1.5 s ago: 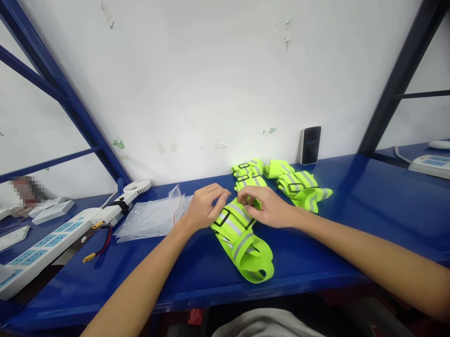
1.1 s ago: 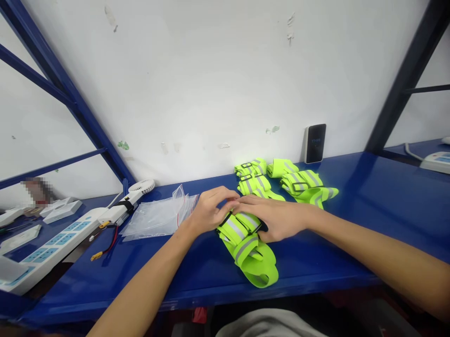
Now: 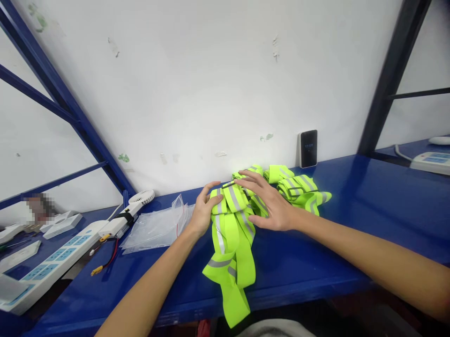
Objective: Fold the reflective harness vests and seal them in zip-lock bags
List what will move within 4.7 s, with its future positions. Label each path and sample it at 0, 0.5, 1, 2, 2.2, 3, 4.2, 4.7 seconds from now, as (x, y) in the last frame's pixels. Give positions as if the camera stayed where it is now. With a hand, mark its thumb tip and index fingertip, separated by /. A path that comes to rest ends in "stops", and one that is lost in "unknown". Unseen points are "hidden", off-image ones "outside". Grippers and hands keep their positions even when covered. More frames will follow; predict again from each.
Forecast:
neon yellow reflective harness vest: (232, 236) (239, 236) (247, 241) (246, 241) (246, 240) (247, 245) stops
left hand: (223, 196)/(221, 184) (214, 190)/(232, 186) (233, 212)/(234, 195) (223, 196)/(221, 177) (228, 200)/(218, 179) (231, 199)/(234, 196) (228, 195)/(235, 205) (232, 201)/(234, 198)
right hand: (246, 218)/(234, 183) (242, 197)/(242, 191) (251, 187)/(250, 196) (242, 196)/(240, 192) (239, 198)/(239, 198) (243, 209)/(239, 201) (242, 195)/(236, 198) (242, 197)/(244, 201)

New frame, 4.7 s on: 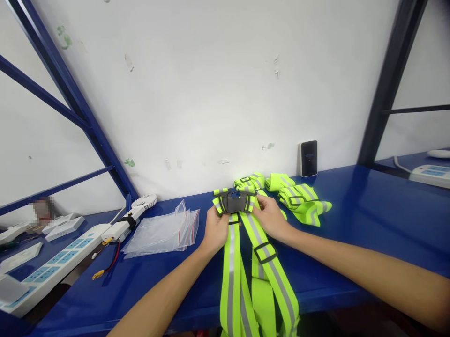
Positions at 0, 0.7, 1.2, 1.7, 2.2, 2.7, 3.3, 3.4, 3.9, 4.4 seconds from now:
left hand: (235, 208)/(237, 204) (246, 213)/(245, 208) (238, 212)/(238, 209) (236, 211)/(235, 208) (239, 212)/(240, 207) (232, 209)/(232, 201) (232, 203)/(236, 204) (234, 205)/(239, 205) (235, 207)/(236, 202) (237, 207)/(237, 206)
right hand: (245, 203)/(246, 208) (251, 209)/(249, 211) (247, 210)/(242, 214) (240, 214)/(235, 205) (240, 214)/(237, 210) (242, 204)/(250, 208) (246, 198)/(261, 206) (246, 198)/(261, 204) (245, 200)/(262, 206) (244, 206)/(240, 199)

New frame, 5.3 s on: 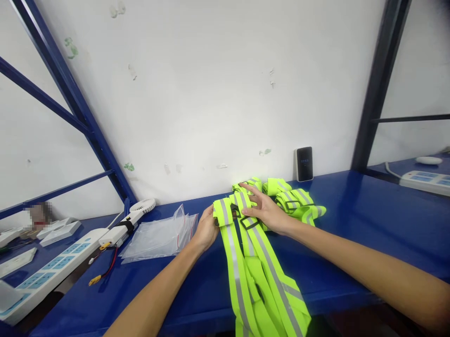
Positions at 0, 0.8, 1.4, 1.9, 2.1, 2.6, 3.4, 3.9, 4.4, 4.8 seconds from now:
neon yellow reflective harness vest: (252, 251) (253, 251) (253, 249) (247, 250) (244, 250) (245, 246) (240, 246) (235, 245) stops
right hand: (241, 211)/(239, 185) (241, 209)/(236, 199) (240, 210)/(237, 200) (241, 212)/(236, 204) (246, 201)/(236, 199) (241, 209)/(237, 195) (243, 212)/(237, 196) (240, 211)/(235, 202) (244, 209)/(241, 205) (240, 211)/(237, 203)

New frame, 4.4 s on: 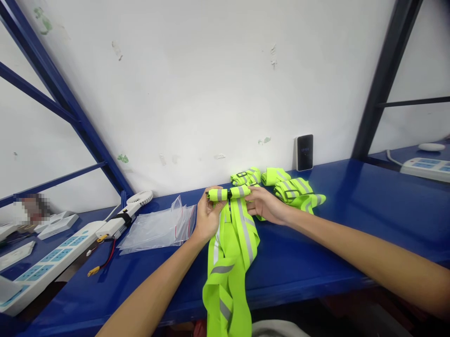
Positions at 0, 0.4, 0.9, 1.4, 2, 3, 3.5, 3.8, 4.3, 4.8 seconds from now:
neon yellow reflective harness vest: (232, 236) (230, 235) (234, 229) (233, 225) (235, 222) (233, 216) (230, 216) (230, 222) (232, 218) (230, 217)
left hand: (227, 199)/(222, 191) (222, 207)/(225, 195) (227, 197)/(223, 185) (229, 197)/(226, 189) (233, 199)/(228, 188) (246, 213)/(244, 201) (241, 216)/(241, 204) (240, 212)/(239, 203) (232, 206)/(232, 201) (229, 198)/(238, 202)

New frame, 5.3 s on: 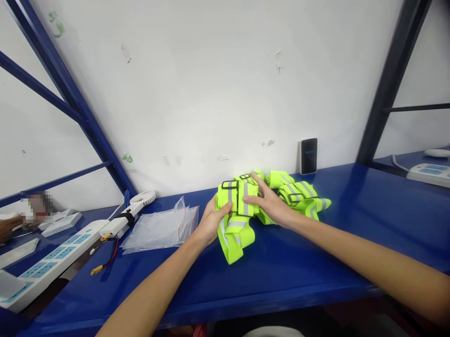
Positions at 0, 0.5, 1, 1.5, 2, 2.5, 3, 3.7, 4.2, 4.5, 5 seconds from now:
neon yellow reflective harness vest: (236, 211) (233, 207) (239, 211) (245, 205) (246, 206) (247, 210) (248, 211) (245, 208) (243, 203) stops
right hand: (243, 197)/(246, 173) (243, 198)/(242, 199) (244, 205)/(238, 197) (246, 199)/(242, 190) (248, 193)/(244, 186) (250, 186)/(244, 186) (252, 186)/(246, 187) (252, 184)/(246, 186) (248, 187)/(245, 190) stops

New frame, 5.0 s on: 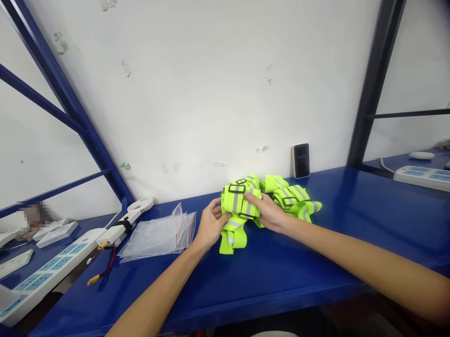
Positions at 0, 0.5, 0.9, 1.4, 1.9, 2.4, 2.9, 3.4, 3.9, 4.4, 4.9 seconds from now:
neon yellow reflective harness vest: (239, 208) (240, 212) (240, 212) (240, 212) (235, 210) (233, 209) (228, 211) (231, 215) (233, 210) stops
left hand: (234, 214)/(228, 201) (238, 219)/(232, 199) (238, 220)/(231, 201) (240, 218)/(234, 201) (235, 211)/(225, 196) (232, 210)/(221, 197) (228, 213)/(218, 203) (219, 220)/(220, 212) (219, 213)/(219, 197) (228, 210)/(213, 185) (228, 212)/(225, 191)
right hand: (242, 193)/(238, 194) (243, 198)/(241, 195) (242, 199)/(240, 194) (243, 195)/(241, 193) (240, 206)/(238, 192) (238, 212)/(233, 197) (243, 195)/(235, 187) unknown

